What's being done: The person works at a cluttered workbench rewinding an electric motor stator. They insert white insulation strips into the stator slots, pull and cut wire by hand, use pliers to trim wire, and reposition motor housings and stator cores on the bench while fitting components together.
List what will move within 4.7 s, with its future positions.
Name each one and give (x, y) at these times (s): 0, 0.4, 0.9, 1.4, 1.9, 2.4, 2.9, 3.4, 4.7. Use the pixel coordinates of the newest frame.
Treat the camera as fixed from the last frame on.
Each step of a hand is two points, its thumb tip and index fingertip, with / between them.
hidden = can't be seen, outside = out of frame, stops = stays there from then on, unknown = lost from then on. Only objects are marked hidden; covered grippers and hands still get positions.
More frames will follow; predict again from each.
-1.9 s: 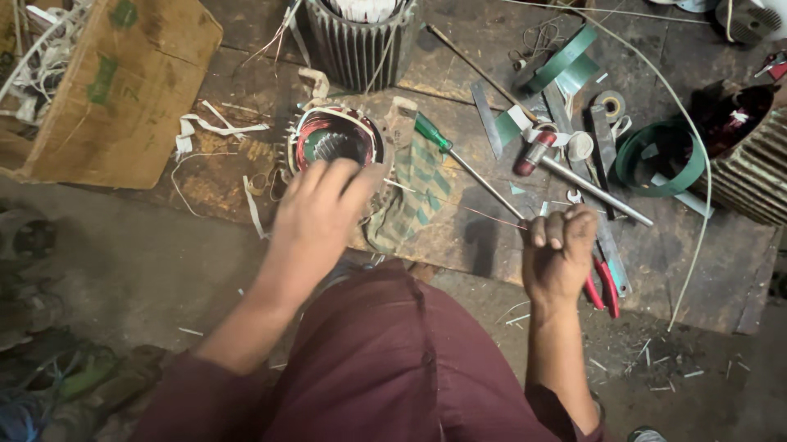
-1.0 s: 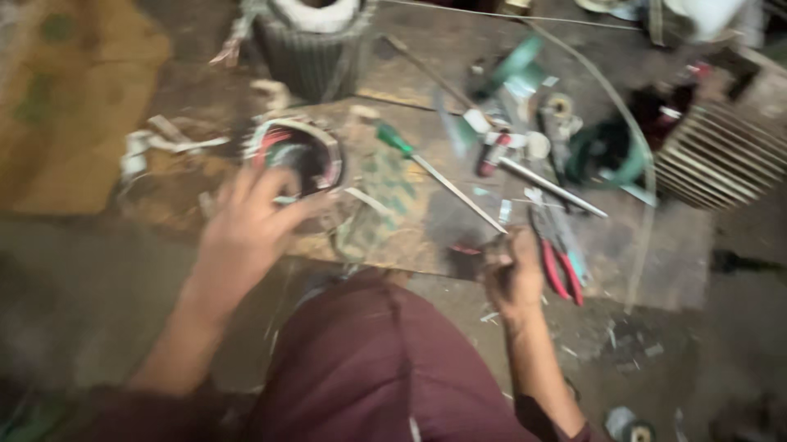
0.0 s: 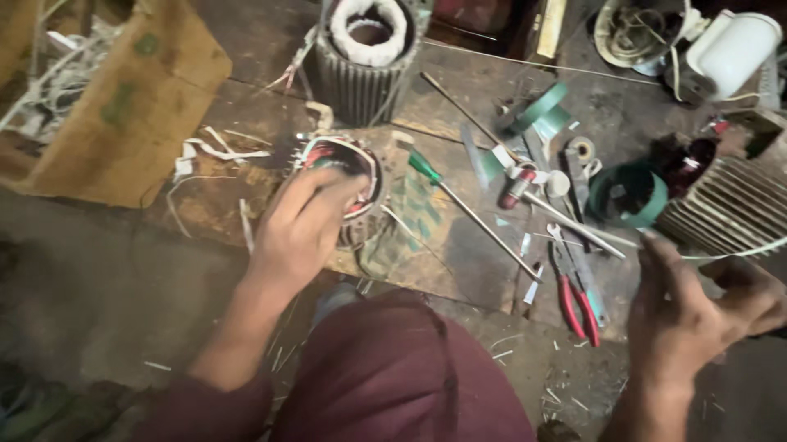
long white insulation sleeve: (738, 254) (560, 222) (516, 190) (513, 190) (533, 195) (570, 241) (590, 223) (595, 166) (585, 204)
flat steel knife blade: (475, 156) (475, 156) (475, 156) (475, 156) (475, 156) (475, 156) (475, 156) (477, 162) (467, 274)
left hand: (341, 204)/(356, 182) (364, 137)/(377, 107) (363, 129)/(372, 116) (373, 155)/(386, 155) (382, 151)/(402, 141) (480, 232)/(484, 220) (526, 234)/(526, 226) (471, 223)/(468, 212) (481, 254)/(475, 249)
right hand: (642, 252)/(650, 247) (478, 201)/(478, 179) (433, 179)/(431, 160) (435, 183)/(437, 163) (485, 194)/(492, 177) (519, 265)/(535, 248) (562, 297)/(591, 290) (486, 204)/(493, 184) (475, 292)/(479, 252)

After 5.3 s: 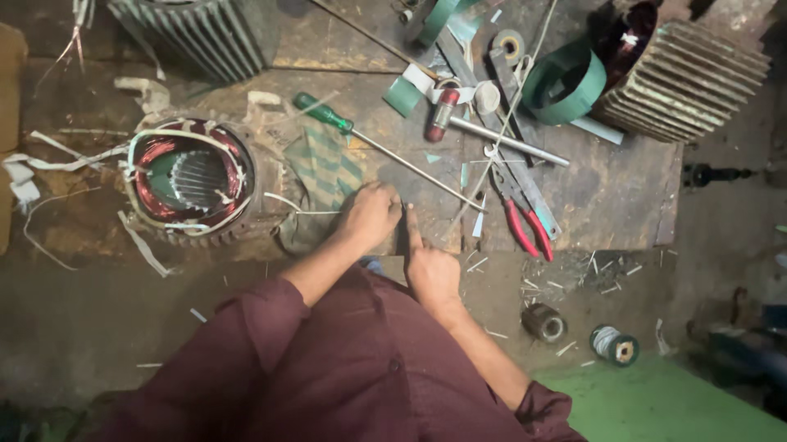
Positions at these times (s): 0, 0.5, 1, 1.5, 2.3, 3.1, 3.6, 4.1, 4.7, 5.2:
short white insulation sleeve: hidden hidden (659, 220) (739, 294) outside (739, 267) (590, 172) (467, 130) (400, 134) (305, 97)
flat steel knife blade: (405, 227) (418, 208) (433, 188) stops
left hand: (408, 195)/(404, 195) (444, 242)/(453, 226) (382, 103)/(368, 62) (480, 282)/(529, 260) (533, 328)/(609, 309) (442, 225)/(467, 212) (385, 168)/(398, 143) (311, 157)/(323, 130) (299, 158)/(309, 124) (260, 104)/(253, 91)
right hand: (417, 251)/(414, 199) (459, 213)/(454, 202) (576, 245)/(572, 225) (612, 280)/(634, 255) (649, 335)/(671, 321) (575, 239)/(586, 225) (465, 173)/(462, 156) (390, 142)/(383, 130) (502, 115)/(488, 108) (610, 151)/(562, 162)

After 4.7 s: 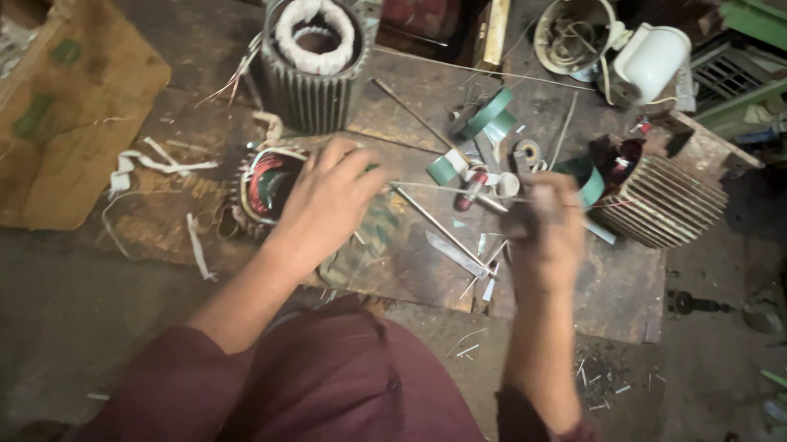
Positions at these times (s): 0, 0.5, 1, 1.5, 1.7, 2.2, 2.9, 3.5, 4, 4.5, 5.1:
short white insulation sleeve: (461, 190) (396, 154) (368, 135) (368, 135) (368, 135) (368, 135) (368, 135) (368, 135) (368, 135) (377, 145) (342, 219)
left hand: (378, 195)/(395, 172) (358, 153)/(357, 143) (371, 250)/(366, 245) (354, 250)/(351, 253) (355, 255)/(355, 261) (359, 260)/(356, 263) (363, 248)/(367, 233) (348, 236)/(348, 231) (356, 221)/(358, 207) (414, 145)/(404, 136) (342, 177)/(346, 158)
right hand: (534, 193)/(523, 187) (616, 225)/(579, 230) (424, 252)/(409, 238) (388, 239)/(381, 227) (401, 203)/(397, 189) (374, 188)/(367, 181) (361, 193)/(343, 192) (369, 208)/(351, 194) (355, 234)/(359, 221) (364, 230)/(365, 229) (467, 232)/(451, 226)

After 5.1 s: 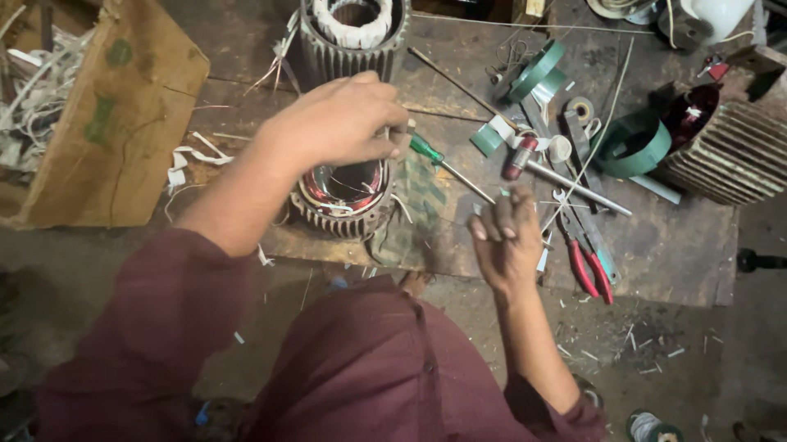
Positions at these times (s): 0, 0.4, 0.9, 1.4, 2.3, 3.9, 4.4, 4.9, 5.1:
left hand: (394, 153)/(396, 133) (399, 174)/(393, 157) (396, 165)/(386, 150) (383, 161)/(391, 143) (381, 280)/(398, 263) unknown
right hand: (528, 200)/(509, 196) (574, 225)/(553, 223) (553, 237)/(541, 236) (517, 255)/(505, 254) (513, 265)/(512, 265) (408, 352)/(421, 347) (435, 324)/(447, 318) (487, 302)/(498, 295) (558, 260)/(577, 248)

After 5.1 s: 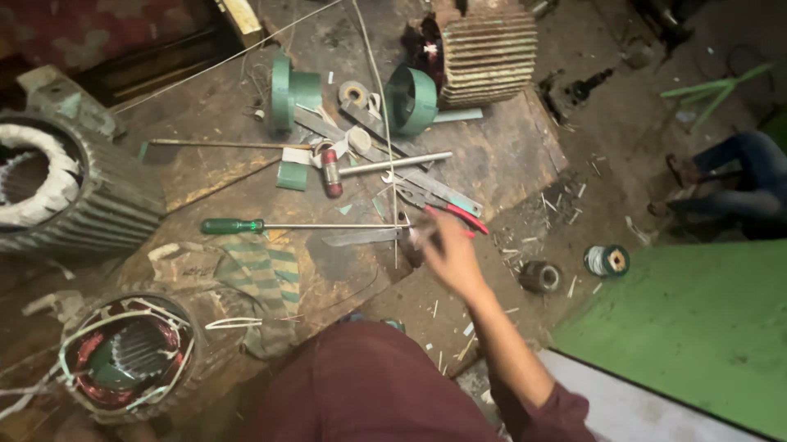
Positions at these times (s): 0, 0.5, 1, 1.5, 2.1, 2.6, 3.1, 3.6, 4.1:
coiled green plastic strip: (411, 101) (346, 104) (406, 113) stops
black electrical tape roll: hidden hidden hidden hidden (364, 135) (357, 214) (331, 316) (326, 342) (274, 288)
white cloth tape roll: (359, 140) (359, 140) (359, 140) (352, 125) (342, 104) (351, 141) stops
left hand: (132, 390)/(107, 394) (168, 398)/(141, 402) outside outside (231, 375)/(226, 358) (331, 286)/(319, 262) (308, 320)/(322, 292) (236, 300)/(235, 294) (217, 295)/(212, 273)
right hand: (416, 235)/(424, 212) (352, 161)/(349, 143) (368, 143)/(366, 114) (311, 144)/(323, 136) (344, 133)/(350, 111) (366, 216)/(374, 181) (345, 335)/(340, 311) (343, 367)/(337, 352) (279, 307)/(287, 299)

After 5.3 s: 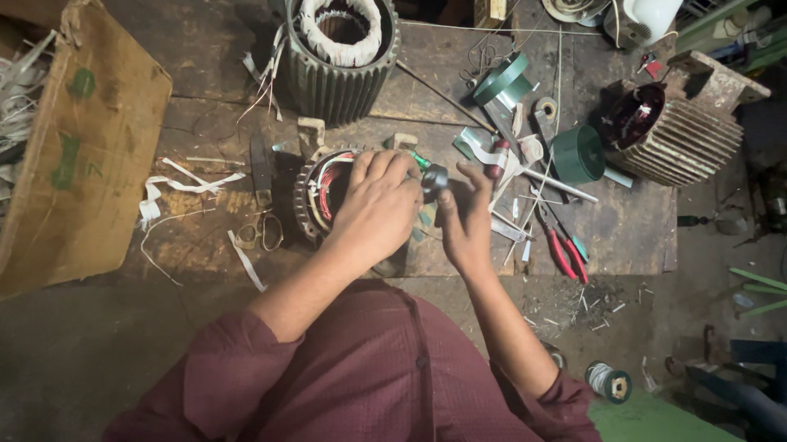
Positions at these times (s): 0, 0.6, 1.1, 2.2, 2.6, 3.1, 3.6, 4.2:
black electrical tape roll: (434, 180) (434, 183) (430, 189) (431, 238) (495, 299) (477, 311) (469, 249) (423, 221)
left hand: (418, 203)/(416, 195) (416, 206)/(419, 191) (419, 199)/(419, 184) (431, 205)/(430, 193) (430, 207)/(422, 196) (429, 222)/(422, 210) (408, 222)/(413, 214) (408, 207)/(423, 187)
right hand: (442, 196)/(462, 173) (436, 207)/(456, 208) (425, 218)/(432, 197) (445, 240)/(432, 215) (477, 277)/(440, 284) (482, 305)/(471, 295) (476, 264)/(462, 251) (424, 232)/(424, 230)

